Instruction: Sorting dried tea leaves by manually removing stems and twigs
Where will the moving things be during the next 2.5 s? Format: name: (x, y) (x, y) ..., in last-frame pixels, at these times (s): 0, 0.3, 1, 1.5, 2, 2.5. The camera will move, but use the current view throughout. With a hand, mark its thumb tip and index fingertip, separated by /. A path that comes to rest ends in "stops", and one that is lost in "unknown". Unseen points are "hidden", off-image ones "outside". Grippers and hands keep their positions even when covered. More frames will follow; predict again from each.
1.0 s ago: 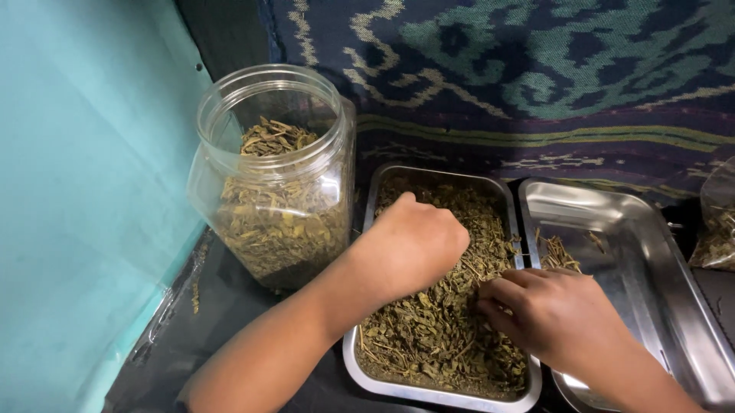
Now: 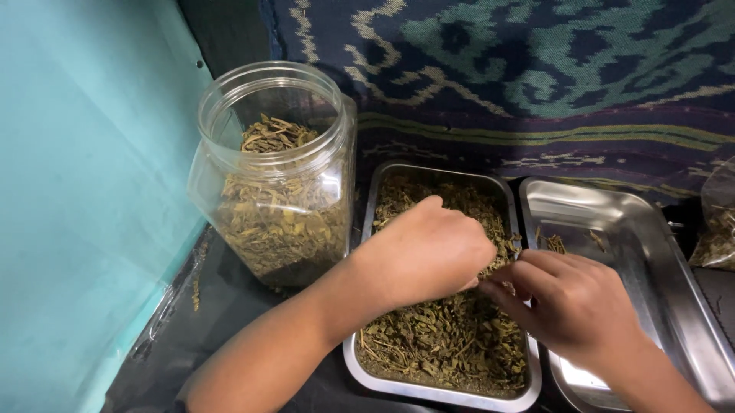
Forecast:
small dried tea sprig: hidden hidden (493, 274) (482, 267) (487, 258) hidden
left hand: (471, 275)/(460, 271) (445, 247)/(444, 265) (461, 251)/(455, 273) (462, 249)/(457, 265) (456, 244)/(454, 262) (448, 241)/(445, 262)
right hand: (485, 287)/(515, 292) (482, 296)/(482, 261) (485, 280)/(491, 267) (488, 275)/(493, 268) (498, 271)/(497, 258) (502, 266)/(502, 260)

